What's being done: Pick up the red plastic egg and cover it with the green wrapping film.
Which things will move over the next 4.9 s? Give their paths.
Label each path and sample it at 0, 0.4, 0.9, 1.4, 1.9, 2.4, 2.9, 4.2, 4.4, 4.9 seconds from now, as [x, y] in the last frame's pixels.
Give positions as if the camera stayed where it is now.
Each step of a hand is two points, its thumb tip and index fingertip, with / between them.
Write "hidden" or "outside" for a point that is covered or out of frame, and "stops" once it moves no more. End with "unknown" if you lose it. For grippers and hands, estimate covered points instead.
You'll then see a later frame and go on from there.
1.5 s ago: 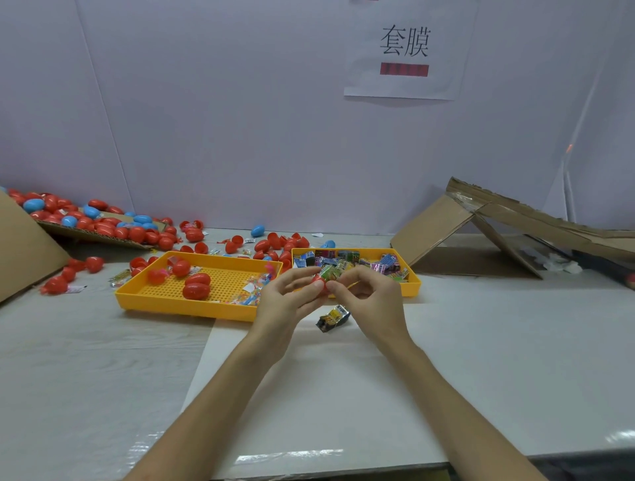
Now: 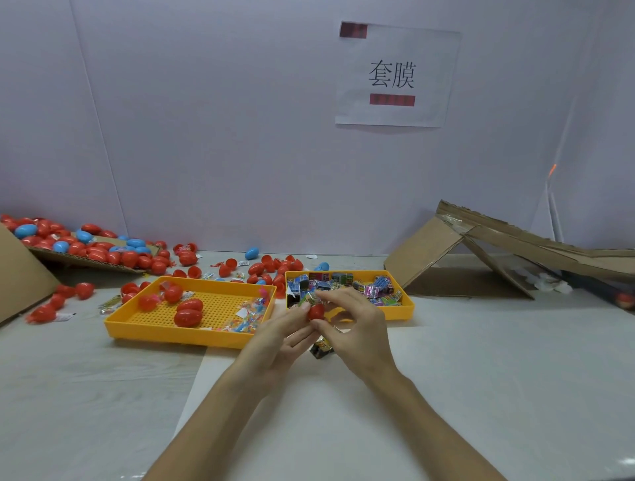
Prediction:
right hand: [315, 318]/[316, 291] [316, 317]/[320, 294] [317, 317]/[319, 298] [318, 318]/[320, 296] [320, 316]/[321, 293] [320, 318]/[319, 297] [314, 317]/[316, 290] [321, 307]/[320, 290] [322, 310]/[321, 299] [326, 307]/[323, 302]

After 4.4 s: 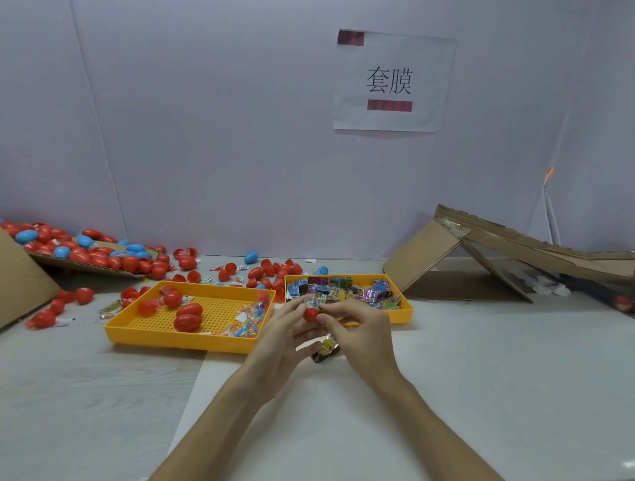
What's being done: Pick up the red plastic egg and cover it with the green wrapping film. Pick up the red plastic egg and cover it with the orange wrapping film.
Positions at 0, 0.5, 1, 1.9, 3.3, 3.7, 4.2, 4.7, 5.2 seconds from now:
red plastic egg: [312, 314] [315, 311] [315, 311] [318, 315] [319, 310] [319, 308] [346, 302] [490, 227] hidden
green wrapping film: [313, 303] [316, 303] [317, 302] [321, 305] [326, 304] [326, 302] [353, 301] [494, 228] hidden
left hand: [310, 303]/[319, 295] [314, 302]/[327, 305] [318, 306]/[320, 295] [324, 319]/[319, 294] [326, 312]/[334, 295] [320, 307]/[327, 292] [333, 350]/[326, 329] [329, 346]/[326, 330] [325, 346]/[323, 337]
right hand: [321, 314]/[320, 303] [325, 311]/[322, 306] [325, 310]/[322, 304] [329, 315]/[332, 318] [334, 300]/[327, 298] [328, 305]/[325, 293] [351, 306]/[351, 299] [406, 244]/[402, 247] [329, 333]/[337, 342]

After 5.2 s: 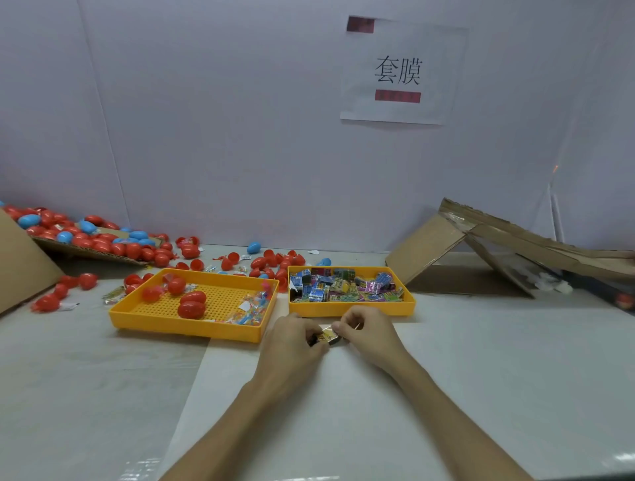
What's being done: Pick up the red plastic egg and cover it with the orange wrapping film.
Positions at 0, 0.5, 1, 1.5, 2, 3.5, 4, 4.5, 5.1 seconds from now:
red plastic egg: [192, 310] [192, 310] [192, 310] [192, 310] [192, 310] [192, 310] hidden hidden [312, 314]
orange wrapping film: [327, 334] [333, 333] [336, 315] [334, 319] [335, 312] [333, 321] [340, 300] [340, 299] [335, 305]
left hand: [328, 336]/[326, 327] [327, 336]/[324, 325] [328, 298]/[336, 315] [331, 322]/[334, 324] [328, 313]/[328, 320] [325, 319]/[323, 311] [255, 281]/[242, 268] [221, 291]/[216, 284] [324, 308]/[323, 299]
right hand: [332, 324]/[340, 332] [341, 318]/[346, 324] [339, 308]/[343, 312] [333, 316]/[340, 317] [339, 314]/[337, 314] [332, 314]/[329, 319] [344, 302]/[337, 295] [346, 301]/[338, 293] [339, 307]/[331, 301]

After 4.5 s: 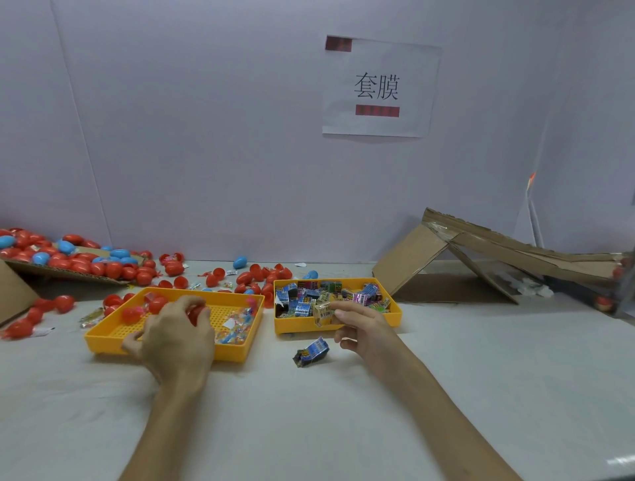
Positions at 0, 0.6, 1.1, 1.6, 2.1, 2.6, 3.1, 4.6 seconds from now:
red plastic egg: hidden [295, 330] [299, 333] [297, 332] [308, 328] [305, 327] [304, 327] [305, 333]
orange wrapping film: [323, 313] [318, 321] [315, 326] [310, 327] [316, 325] [315, 325] [314, 327] [312, 336]
left hand: [204, 310]/[198, 303] [308, 323]/[308, 314] [314, 328]/[311, 322] [314, 327]/[306, 320] [310, 324]/[310, 313] [308, 321]/[308, 312] [308, 322]/[306, 317] [308, 323]/[310, 321]
right hand: [331, 314]/[323, 307] [324, 321]/[316, 315] [322, 328]/[315, 324] [319, 331]/[315, 324] [320, 328]/[323, 323] [318, 330]/[321, 325] [316, 332]/[319, 323] [313, 325]/[311, 323]

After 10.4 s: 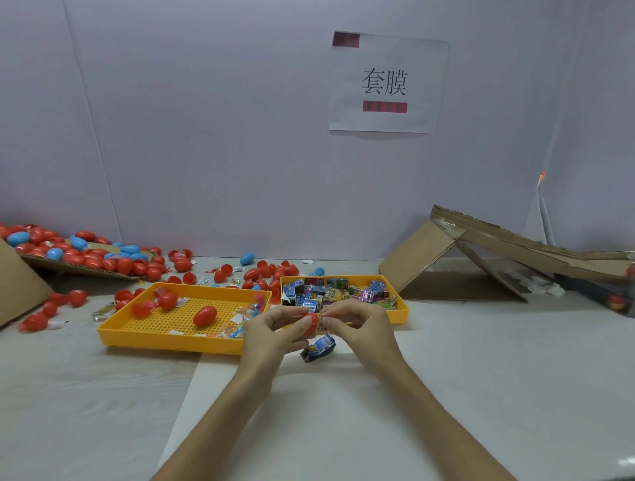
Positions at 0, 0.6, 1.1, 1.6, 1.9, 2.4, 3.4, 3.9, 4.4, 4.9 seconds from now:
red plastic egg: [312, 321] [310, 323] [308, 323] [310, 323] [310, 325] [313, 327] [308, 314] stops
orange wrapping film: [319, 321] [316, 323] [317, 322] [319, 323] [316, 323] [317, 318] [310, 302] stops
left hand: [311, 316]/[308, 309] [312, 317]/[309, 310] [308, 314]/[307, 309] [312, 315]/[308, 308] [313, 317]/[311, 308] [311, 315]/[311, 312] [305, 308]/[310, 303] [305, 307]/[312, 302] [304, 302]/[318, 299] [307, 301]/[322, 300]
right hand: [323, 320]/[321, 314] [321, 319]/[319, 315] [322, 317]/[320, 313] [321, 316]/[319, 311] [320, 319]/[318, 314] [315, 315]/[322, 314] [315, 319]/[320, 300] [317, 315]/[321, 290] [317, 314]/[319, 289] [317, 317]/[319, 297]

